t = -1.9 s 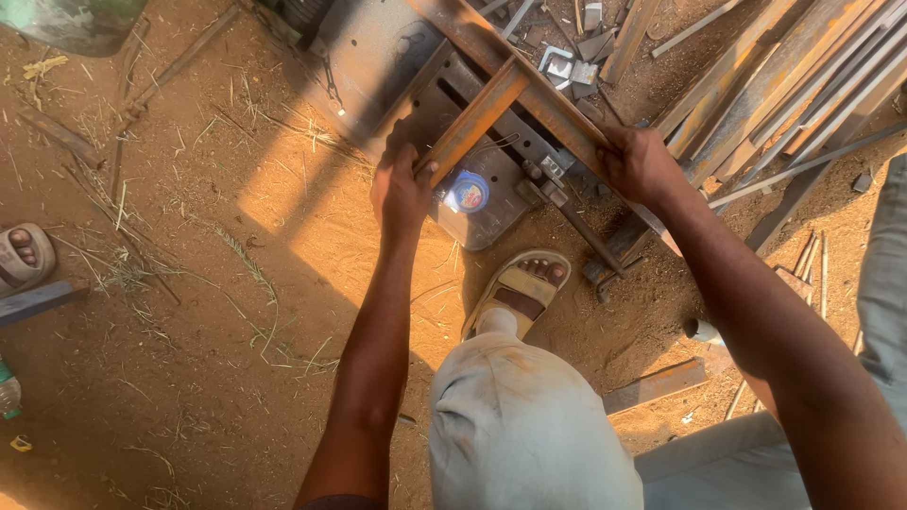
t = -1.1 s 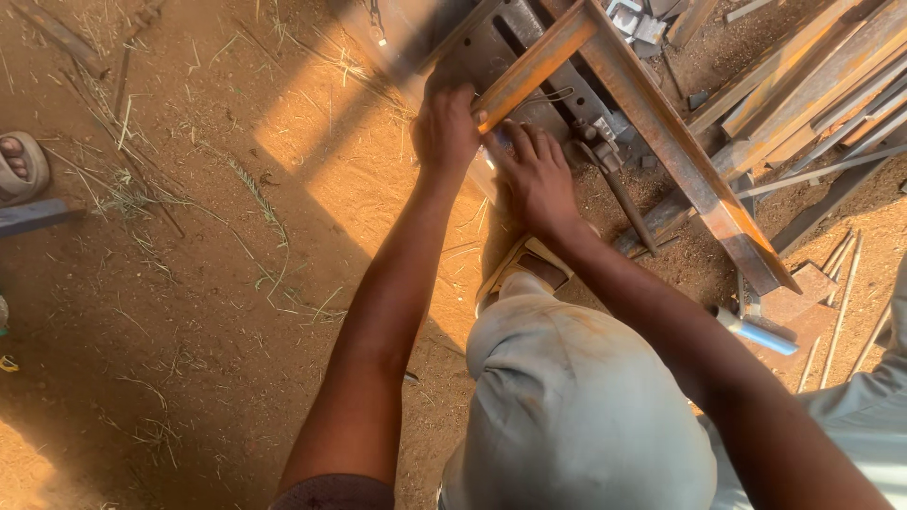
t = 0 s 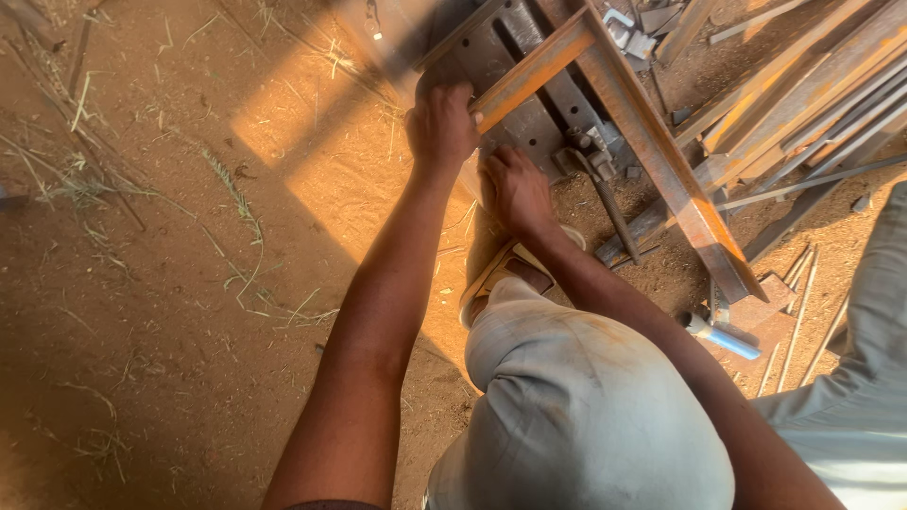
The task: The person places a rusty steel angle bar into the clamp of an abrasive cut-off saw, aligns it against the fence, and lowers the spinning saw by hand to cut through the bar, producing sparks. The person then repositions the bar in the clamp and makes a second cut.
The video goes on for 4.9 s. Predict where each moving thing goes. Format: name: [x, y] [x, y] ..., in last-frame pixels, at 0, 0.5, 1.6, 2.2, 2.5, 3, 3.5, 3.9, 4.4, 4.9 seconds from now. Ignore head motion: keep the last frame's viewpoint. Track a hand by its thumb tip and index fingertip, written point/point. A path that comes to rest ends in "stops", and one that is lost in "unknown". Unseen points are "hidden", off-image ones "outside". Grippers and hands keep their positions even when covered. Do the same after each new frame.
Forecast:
short rusty angle bar: [524, 78] [522, 85] [523, 94] [523, 98] [520, 100] [520, 102] [525, 98] [516, 101] [507, 109] [509, 111]
long rusty angle bar: [628, 102] [625, 97] [620, 106] [617, 107] [619, 101] [619, 103] [611, 120] [611, 120] [617, 143] [613, 150]
small white chalk piece: hidden hidden hidden hidden hidden hidden [676, 143] [680, 145] [662, 169] hidden
left hand: [478, 116]/[465, 105] [477, 122]/[464, 109] [479, 130]/[465, 121] [478, 133]/[465, 121] [479, 135]/[465, 122] [480, 135]/[465, 125] [487, 126]/[478, 115] [480, 130]/[478, 109] [475, 136]/[464, 130] [475, 140]/[467, 133]
right hand: [480, 169]/[480, 163] [587, 68]/[580, 57] [568, 70]/[575, 69] [565, 68]/[576, 74] [574, 57]/[578, 61] [565, 65]/[573, 68] [691, 143]/[687, 149] [688, 142]/[687, 146] [647, 150]/[651, 154] [573, 112]/[567, 99]

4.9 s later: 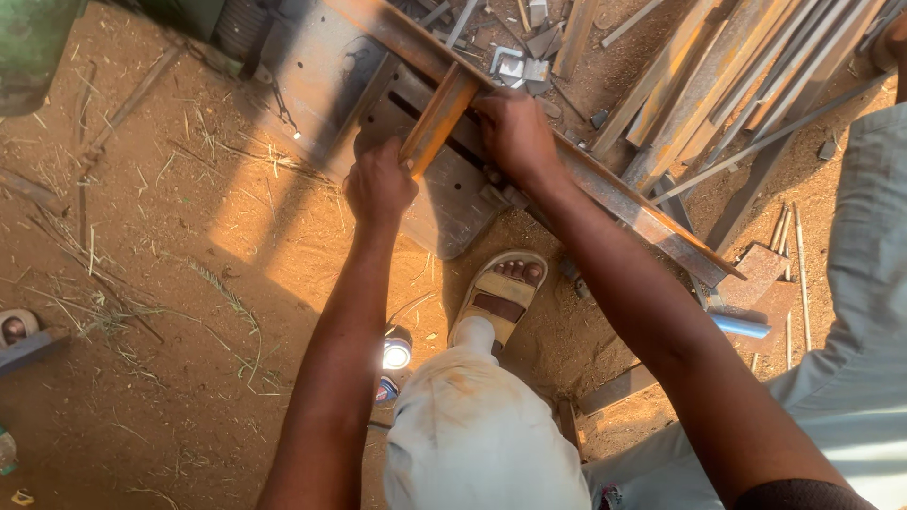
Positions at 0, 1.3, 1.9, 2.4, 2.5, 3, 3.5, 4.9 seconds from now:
short rusty angle bar: [432, 127] [425, 126] [432, 145] [436, 142] [440, 139] [450, 134] stops
left hand: [408, 163]/[397, 158] [411, 158]/[402, 149] [410, 175]/[397, 168] [407, 173]/[398, 168] [408, 172]/[402, 168] [417, 182]/[411, 167] [422, 173]/[416, 159] [425, 177]/[415, 160]
right hand: [484, 113]/[474, 102] [513, 142]/[510, 109] [503, 132]/[509, 135] [519, 116]/[513, 123] [517, 131]/[510, 130] [508, 127]/[511, 123] [501, 122]/[504, 118] [530, 45]/[540, 57]

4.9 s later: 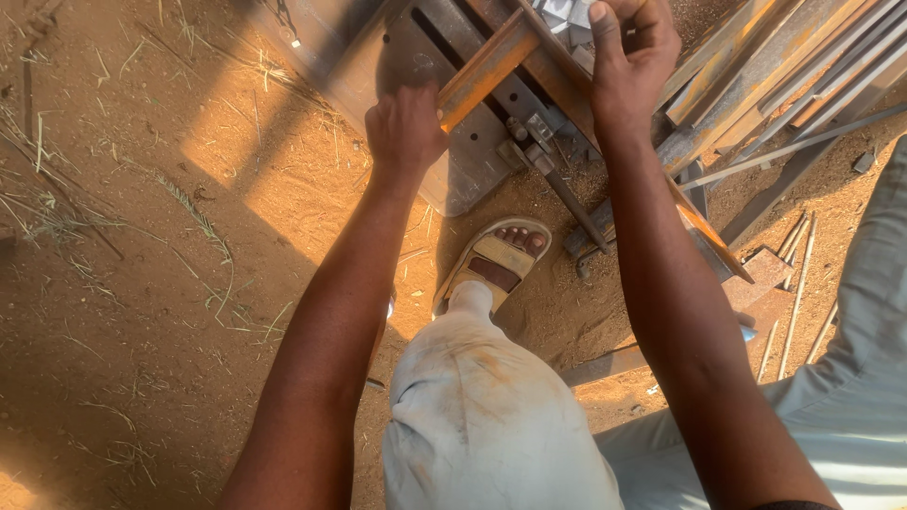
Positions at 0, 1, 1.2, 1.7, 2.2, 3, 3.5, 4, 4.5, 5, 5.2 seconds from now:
short rusty angle bar: [478, 78] [413, 120] [431, 107] [438, 111] [453, 120] [460, 132] [465, 132] [469, 130] [466, 139] stops
long rusty angle bar: [581, 99] [579, 66] [580, 69] [547, 72] [544, 93] [565, 118] [554, 103] stops
small white chalk piece: hidden [596, 39] [593, 41] [574, 71] [563, 81] [570, 82] [563, 27] [572, 31] [560, 59] [553, 44] hidden
left hand: [436, 126]/[427, 106] [404, 129]/[415, 127] [431, 126]/[442, 135] [427, 139]/[414, 133] [449, 156]/[445, 155] [446, 159]/[459, 135] [459, 159]/[468, 122] [462, 162]/[469, 120] [453, 164]/[467, 133] [467, 172]/[472, 130] [474, 171]/[476, 127]
right hand: outside/[599, 7] [589, 23]/[599, 24] [583, 22]/[591, 28] [577, 65]/[584, 68] [568, 82]/[570, 85] [574, 84]/[576, 84] [575, 27]/[567, 15] [581, 29]/[578, 29] [563, 63]/[559, 63] [563, 42]/[554, 39] [532, 65]/[520, 56]

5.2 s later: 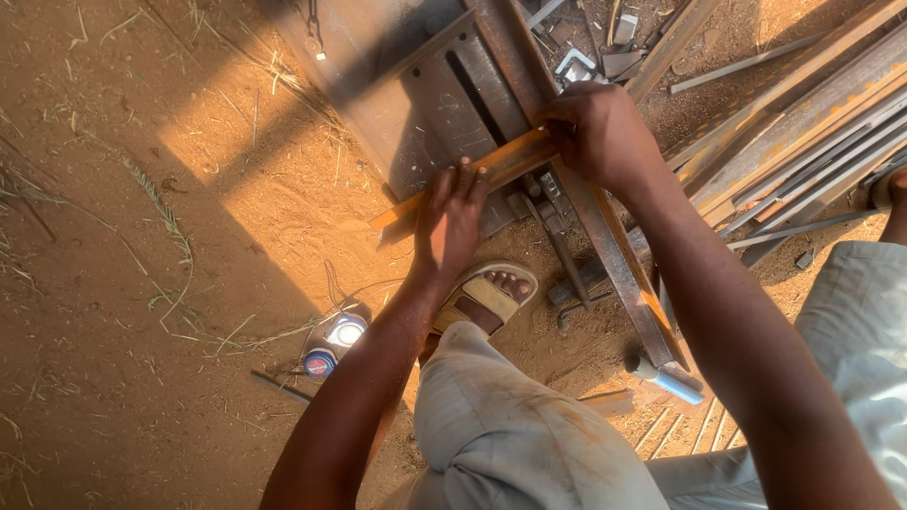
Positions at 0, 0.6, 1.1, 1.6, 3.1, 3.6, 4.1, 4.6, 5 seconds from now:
short rusty angle bar: [471, 180] [472, 183] [474, 181] [474, 181] [440, 169] [429, 152] [430, 137] [427, 77] [446, 64]
long rusty angle bar: [574, 170] [574, 170] [574, 170] [574, 170] [574, 170] [562, 134] [703, 113] [768, 141] [766, 150]
small white chalk piece: hidden hidden hidden hidden [693, 153] hidden hidden hidden [755, 226]
left hand: [471, 210]/[481, 169] [480, 200]/[488, 166] [483, 203]/[490, 168] [483, 203]/[490, 167] [441, 184]/[454, 160] [420, 180]/[424, 143] [360, 168]/[354, 176] [363, 114]/[317, 80] [386, 104]/[346, 72]
right hand: [551, 126]/[541, 115] [544, 138]/[542, 119] [542, 116]/[542, 121] [545, 124]/[542, 116] [701, 150]/[697, 139] [575, 164]/[587, 162] [700, 156]/[702, 156] [740, 198]/[752, 204] [760, 215]/[761, 213]

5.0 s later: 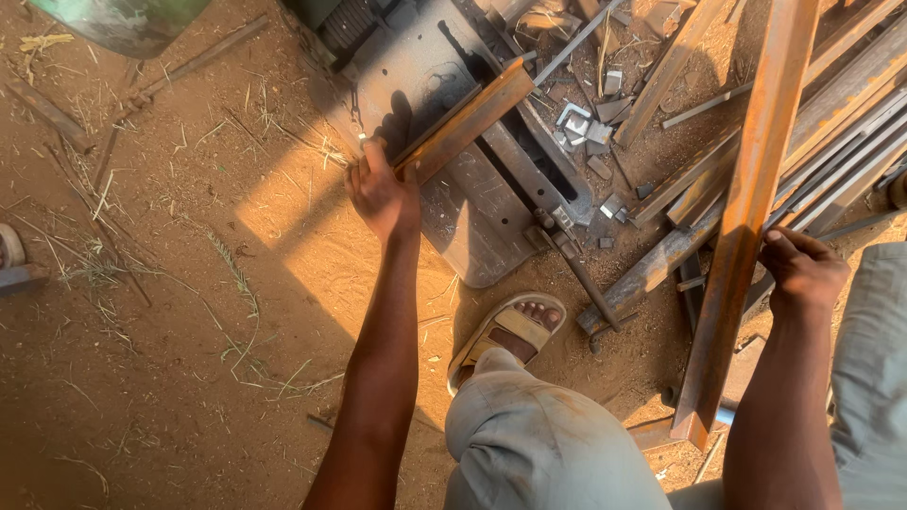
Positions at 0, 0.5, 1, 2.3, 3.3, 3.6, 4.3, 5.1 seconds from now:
green cut-off saw head with black handle: [120, 20] hidden hidden [386, 147] [369, 205] [371, 205] [372, 198] [380, 180]
left hand: [413, 164]/[379, 143] [409, 170]/[381, 145] [381, 159]/[364, 158] [402, 156]/[378, 144] [388, 169]/[355, 142] [399, 152]/[357, 140] [380, 177]/[331, 140] [383, 144]/[341, 134]
right hand: [775, 223]/[776, 222] [513, 244]/[511, 236] [664, 106]/[656, 105] [531, 330]/[518, 237] [546, 311]/[520, 282] [544, 324]/[511, 287] [537, 332]/[517, 275] [540, 336]/[519, 238]

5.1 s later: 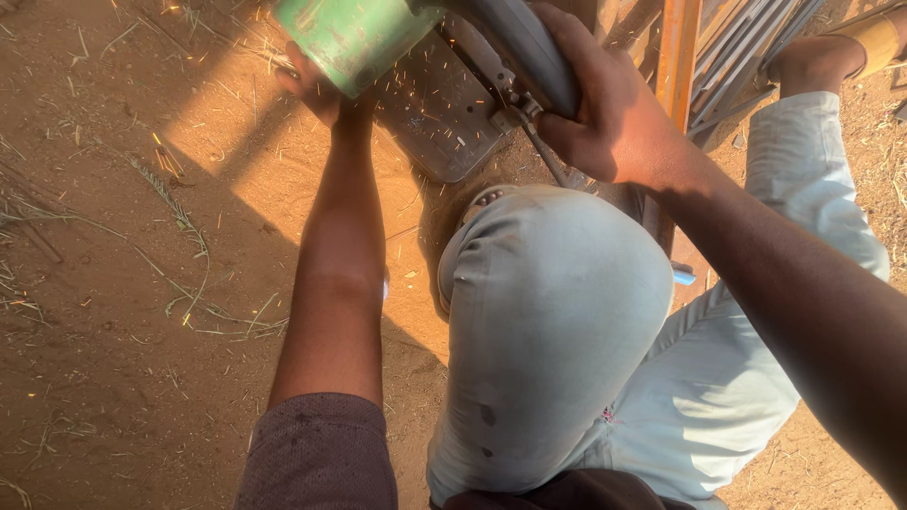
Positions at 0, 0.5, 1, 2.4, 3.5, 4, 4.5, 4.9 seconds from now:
green cut-off saw head with black handle: [354, 34] [358, 27] [359, 25] outside outside outside outside outside
left hand: [347, 12]/[295, 12] [342, 23]/[306, 7] [357, 42]/[324, 35] [384, 64]/[337, 34] [387, 54]/[360, 50] [394, 66]/[322, 36] [390, 54]/[356, 35] [385, 10]/outside
right hand: [550, 123]/[533, 2] [550, 128]/[538, 13] [549, 133]/[540, 24] outside [550, 41]/outside [561, 79]/outside [553, 78]/outside [547, 84]/outside

